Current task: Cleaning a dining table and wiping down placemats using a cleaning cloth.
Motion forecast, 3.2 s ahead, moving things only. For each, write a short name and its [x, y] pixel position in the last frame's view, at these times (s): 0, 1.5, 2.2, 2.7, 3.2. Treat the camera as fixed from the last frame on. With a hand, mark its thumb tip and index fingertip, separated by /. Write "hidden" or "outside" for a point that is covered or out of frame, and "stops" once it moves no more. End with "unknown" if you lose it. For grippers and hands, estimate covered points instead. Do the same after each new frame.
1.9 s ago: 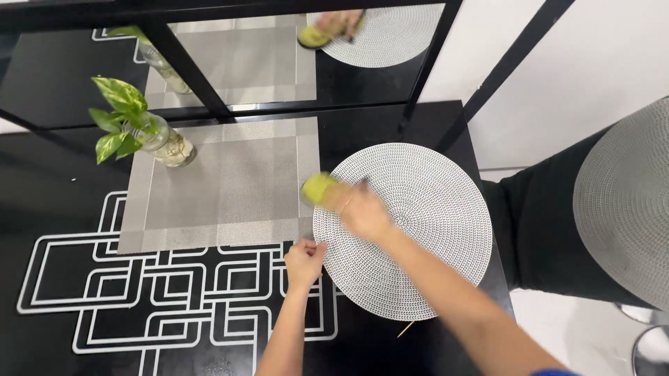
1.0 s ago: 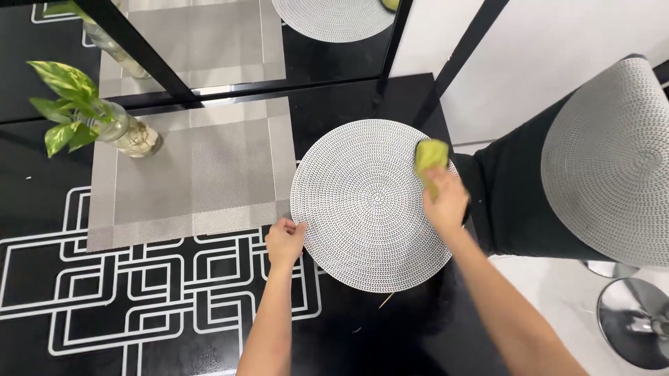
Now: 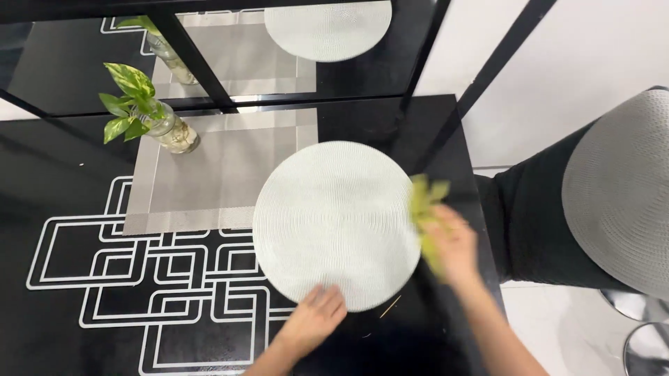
yellow-green cleaning cloth: [425, 214] [368, 255] [446, 204] [351, 112] [320, 269]
round silver woven placemat: [337, 225] [332, 237] [199, 264] [179, 302] [161, 335]
left hand: [334, 318]/[342, 303] [322, 309]/[325, 301] [106, 315]/[101, 316] unknown
right hand: [427, 231]/[427, 215] [386, 265]/[375, 254] [417, 213]/[454, 197] [358, 127]/[348, 111] [349, 280]/[328, 281]

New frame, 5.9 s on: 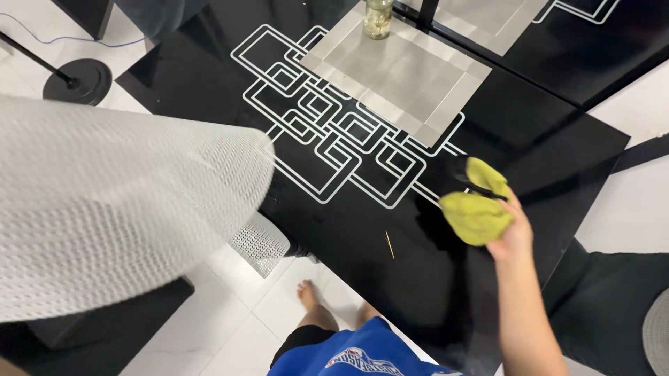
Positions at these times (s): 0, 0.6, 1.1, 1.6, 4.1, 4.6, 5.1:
yellow-green cleaning cloth: [477, 206] [411, 171] [247, 133] [177, 82] [223, 27] outside [216, 32]
round silver woven placemat: [115, 204] [236, 210] stops
left hand: outside/[25, 193] [179, 235]/[179, 226] [67, 209]/[76, 205] [130, 174]/[135, 172] unknown
right hand: [499, 203]/[496, 181] [434, 167]/[433, 151] [241, 157]/[234, 142] [165, 96]/[166, 86] [217, 29]/[221, 23] outside [203, 42]/[202, 34]

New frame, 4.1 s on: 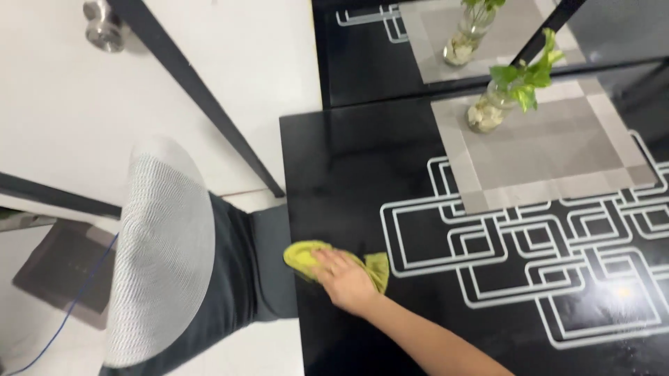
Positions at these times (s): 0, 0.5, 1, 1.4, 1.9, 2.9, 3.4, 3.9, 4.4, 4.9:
yellow-green cleaning cloth: [329, 263] [383, 126] [323, 276] [415, 283] outside [361, 242] [418, 148] [546, 266] [558, 257] [590, 327]
right hand: [327, 274]/[321, 261] [369, 136]/[370, 127] [325, 305]/[309, 296] [418, 305]/[408, 290] outside [348, 265]/[343, 241] [386, 146]/[413, 139] [524, 275]/[541, 257] [554, 283]/[551, 273] [592, 361]/[583, 313]

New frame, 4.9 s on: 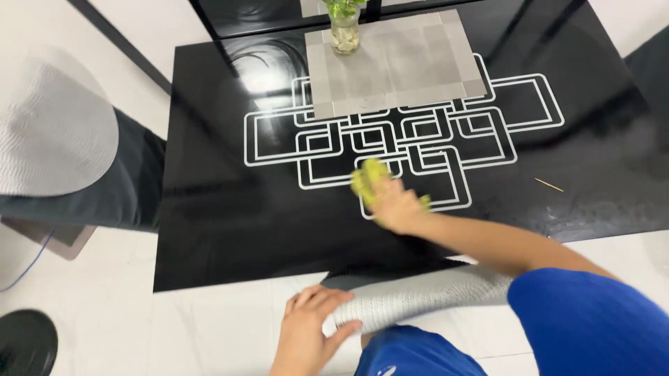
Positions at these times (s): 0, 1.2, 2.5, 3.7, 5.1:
yellow-green cleaning cloth: [376, 186] [526, 87] [401, 185] [455, 218] [643, 161]
left hand: [358, 325]/[350, 297] [296, 328]/[283, 324] [377, 307]/[350, 288] [344, 309]/[327, 293] [548, 243]/[554, 251]
right hand: [373, 211]/[374, 176] [527, 101]/[529, 84] [406, 180]/[392, 184] [463, 227]/[469, 235] [619, 185]/[650, 153]

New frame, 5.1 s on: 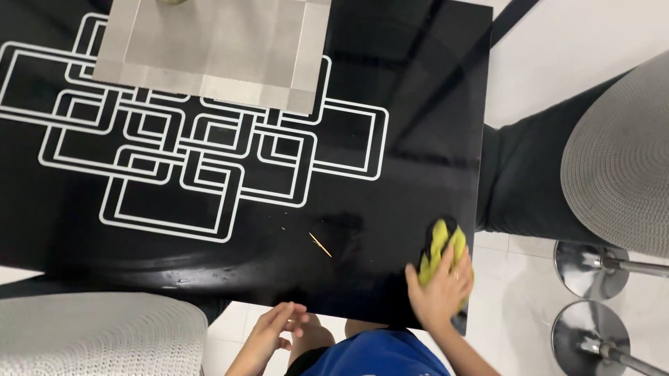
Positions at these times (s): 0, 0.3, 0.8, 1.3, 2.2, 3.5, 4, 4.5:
yellow-green cleaning cloth: [442, 251] [446, 130] [357, 148] [319, 230] [298, 316] [446, 264] [389, 88] [444, 118]
wooden toothpick: [320, 244] [317, 236] [307, 240] hidden hidden hidden hidden hidden
left hand: [293, 305]/[306, 312] [330, 238]/[318, 249] [302, 251]/[299, 251] [284, 329]/[295, 317] [313, 305]/[330, 306] unknown
right hand: [410, 266]/[453, 244] [423, 136]/[448, 117] [355, 169]/[353, 144] [334, 231]/[316, 215] [300, 334]/[283, 328] [439, 284]/[448, 265] [389, 107]/[383, 87] [443, 135]/[444, 122]

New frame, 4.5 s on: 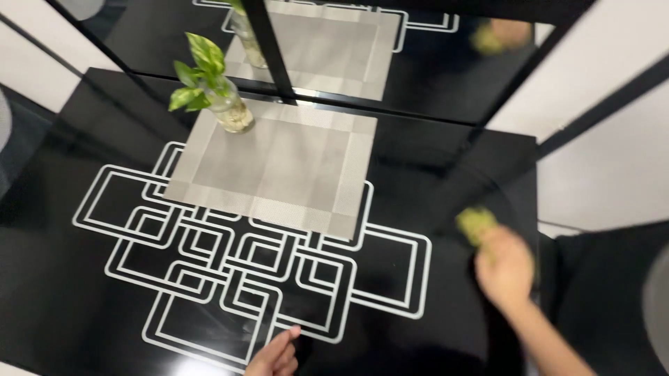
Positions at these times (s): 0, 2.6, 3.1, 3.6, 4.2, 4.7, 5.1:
yellow-green cleaning cloth: [483, 230] [356, 94] [273, 50] [449, 144] [472, 319] [346, 107] [385, 189]
rectangular gray placemat: [277, 162] hidden hidden [244, 199] [238, 188] [243, 178] [248, 167]
right hand: [485, 248]/[484, 235] [341, 107]/[344, 92] [275, 66]/[270, 50] [444, 164]/[446, 147] [456, 330]/[473, 316] [341, 113]/[348, 100] [373, 211]/[374, 199]

